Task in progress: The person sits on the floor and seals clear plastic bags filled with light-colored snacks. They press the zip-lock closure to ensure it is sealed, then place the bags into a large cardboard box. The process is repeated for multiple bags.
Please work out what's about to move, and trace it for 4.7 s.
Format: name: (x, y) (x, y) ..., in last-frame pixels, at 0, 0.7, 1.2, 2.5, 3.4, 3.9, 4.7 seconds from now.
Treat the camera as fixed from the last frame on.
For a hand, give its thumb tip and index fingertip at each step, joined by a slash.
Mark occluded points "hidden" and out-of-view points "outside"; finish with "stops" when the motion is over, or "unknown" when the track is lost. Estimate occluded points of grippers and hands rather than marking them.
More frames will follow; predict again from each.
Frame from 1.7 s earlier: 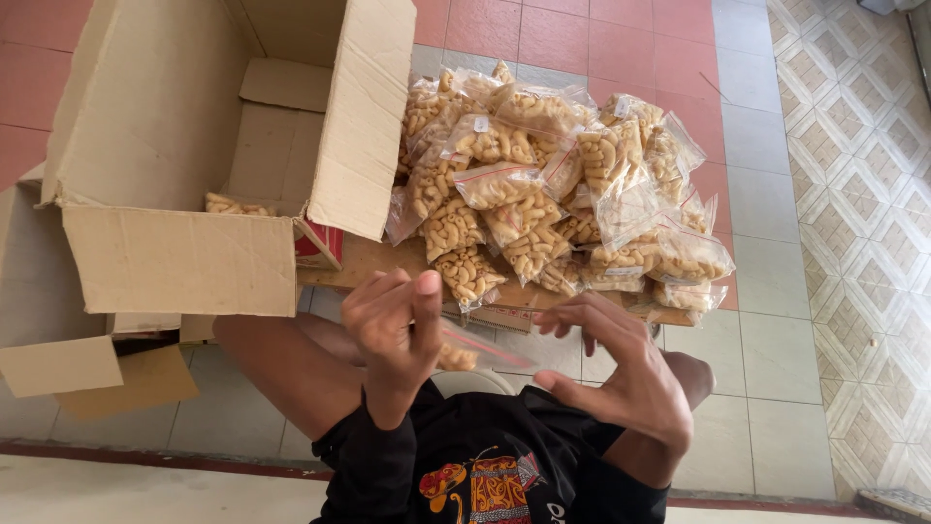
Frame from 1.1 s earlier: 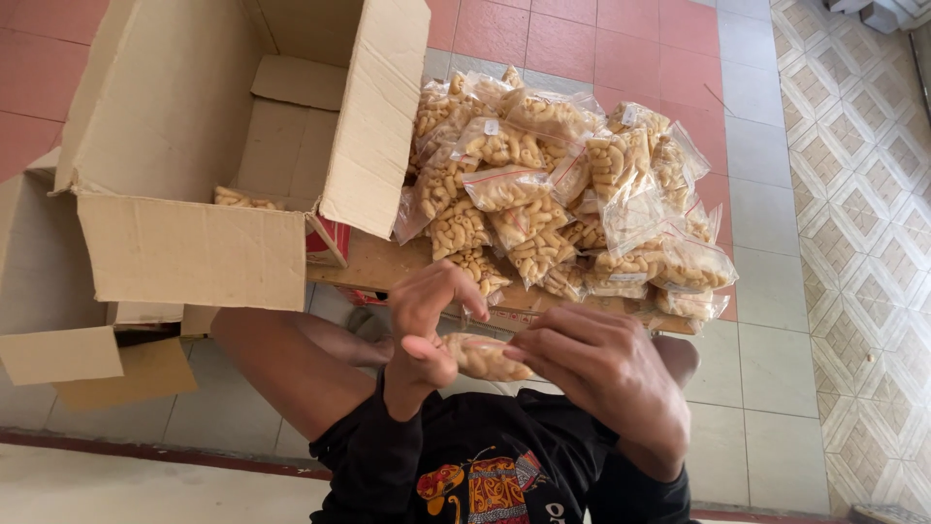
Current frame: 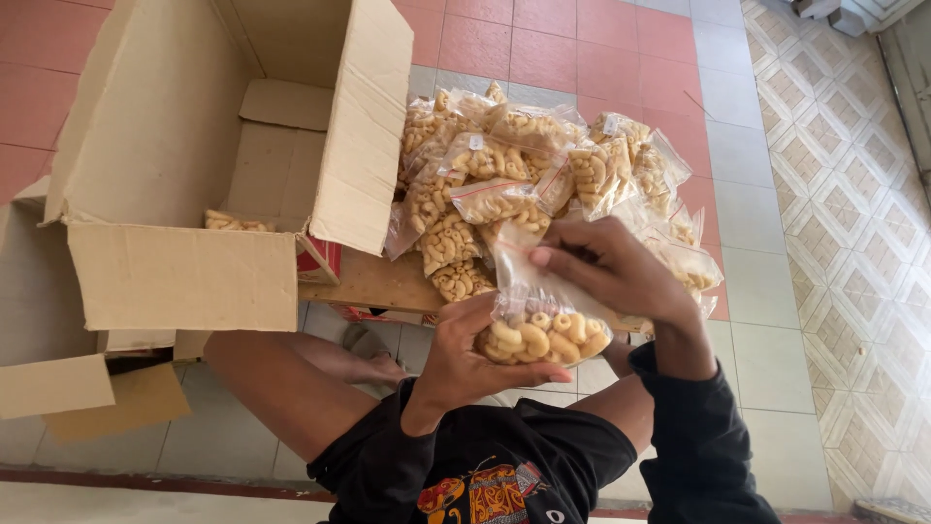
clear zip-lock bag of macaroni snacks: (540, 320) (522, 313) (496, 296) (521, 313) (516, 295) (509, 302) (534, 303)
left hand: (560, 374)/(538, 325) (548, 347)/(514, 309) (507, 304)/(480, 289) (504, 326)/(488, 296) (479, 283)/(499, 272) (456, 303)/(487, 281) (539, 346)/(515, 266)
right hand: (537, 255)/(534, 274) (528, 263)/(516, 285) (487, 343)/(507, 293) (497, 334)/(528, 321) (479, 323)/(504, 330) (527, 348)/(558, 223) (562, 300)/(571, 273)

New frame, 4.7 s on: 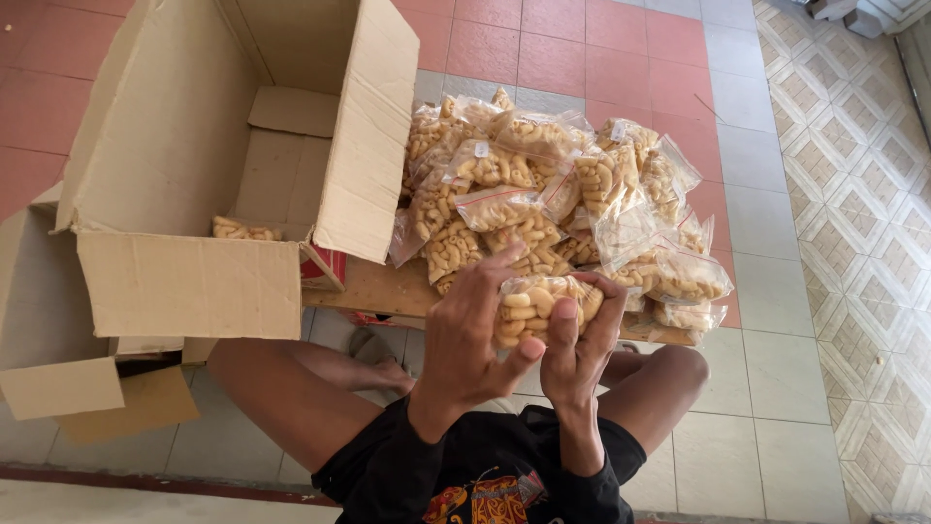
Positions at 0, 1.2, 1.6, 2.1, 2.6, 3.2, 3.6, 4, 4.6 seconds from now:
clear zip-lock bag of macaroni snacks: (541, 310) (517, 327) (537, 326) (535, 332) (524, 326) (531, 327) (535, 326) (523, 328) (531, 329)
left hand: (546, 355)/(523, 273) (557, 368)/(502, 323) (524, 321)/(509, 326) (527, 361)/(515, 326) (562, 346)/(506, 326) (486, 311)/(505, 327) (475, 316)/(504, 325) (568, 366)/(502, 321) (508, 318)/(505, 325)
right hand: (570, 308)/(580, 280) (539, 325)/(542, 299) (531, 338)/(553, 301) (564, 352)/(554, 307) (555, 329)/(550, 301) (566, 319)/(549, 303) (530, 343)/(546, 304) (573, 363)/(559, 305) (570, 320)/(544, 310)

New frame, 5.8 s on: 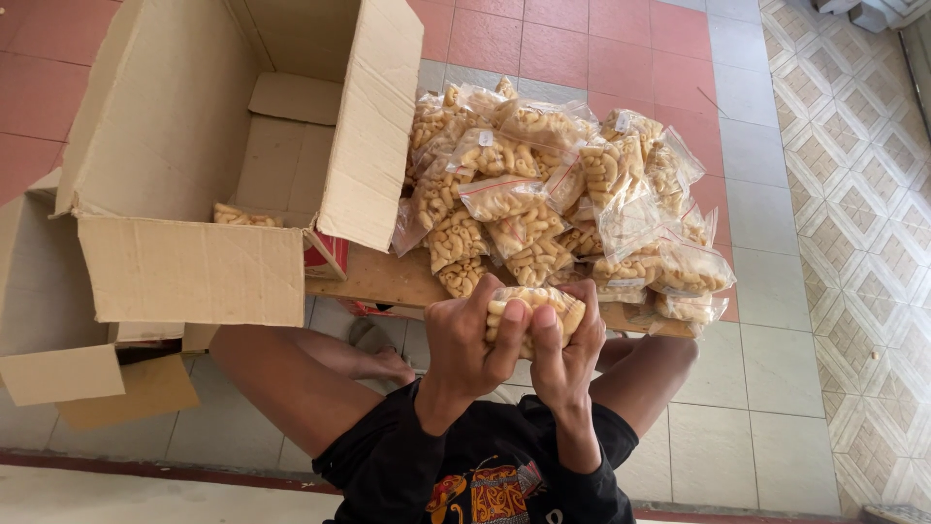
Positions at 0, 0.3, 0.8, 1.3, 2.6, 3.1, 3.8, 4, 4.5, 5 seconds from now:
left hand: (523, 307)/(508, 314) (499, 301)/(505, 317) (531, 363)/(503, 310) (518, 300)/(503, 313) (526, 302)/(503, 314) (499, 297)/(501, 320) (544, 307)/(507, 310) (520, 294)/(504, 313) (503, 297)/(496, 316) (533, 302)/(511, 309)
right hand: (547, 318)/(548, 304) (581, 306)/(546, 301) (556, 310)/(547, 303) (530, 309)/(544, 296) (539, 316)/(545, 305) (558, 308)/(547, 301) (560, 315)/(558, 299) (565, 301)/(549, 305) (519, 309)/(539, 303) (543, 317)/(561, 300)

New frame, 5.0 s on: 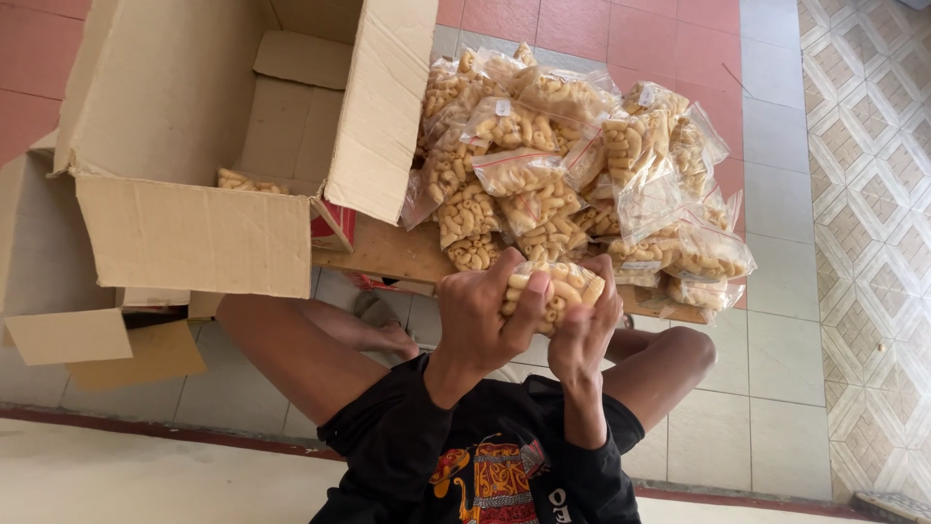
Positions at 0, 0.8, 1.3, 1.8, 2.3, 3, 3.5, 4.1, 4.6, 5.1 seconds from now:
clear zip-lock bag of macaroni snacks: (551, 294) (551, 294) (547, 294) (554, 297) (542, 285) (535, 260) (597, 126) (243, 72) (249, 138) (245, 136)
left hand: (549, 282)/(524, 289) (503, 273)/(513, 296) (547, 283)/(517, 290) (519, 274)/(519, 301) (496, 257)/(507, 288) (487, 269)/(495, 236) (302, 250)/(330, 256) (133, 189)/(144, 177) (158, 184)/(164, 169) (171, 181)/(175, 170)
right hand: (557, 298)/(576, 281) (537, 296)/(559, 288) (586, 313)/(567, 284) (617, 293)/(567, 290) (610, 288)/(558, 278) (516, 296)/(559, 251) (580, 174)/(611, 86) (252, 83)/(238, 59) (240, 136)/(253, 127) (237, 129)/(251, 135)

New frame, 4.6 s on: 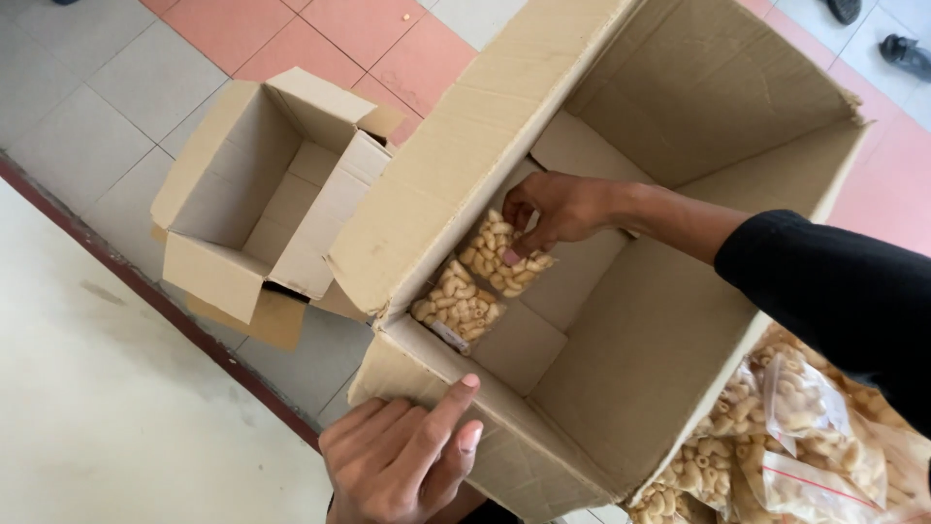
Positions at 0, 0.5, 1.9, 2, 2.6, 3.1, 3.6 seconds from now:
left hand: (470, 426)/(471, 379) (479, 415)/(477, 376) (489, 411)/(480, 374) (491, 409)/(480, 374) (495, 406)/(488, 374) (495, 414)/(485, 376) (491, 439)/(478, 398)
right hand: (506, 262)/(508, 232) (508, 255)/(502, 240) (510, 257)/(500, 228) (513, 259)/(501, 229) (508, 258)/(497, 229) (524, 236)/(506, 229) (510, 248)/(504, 224)

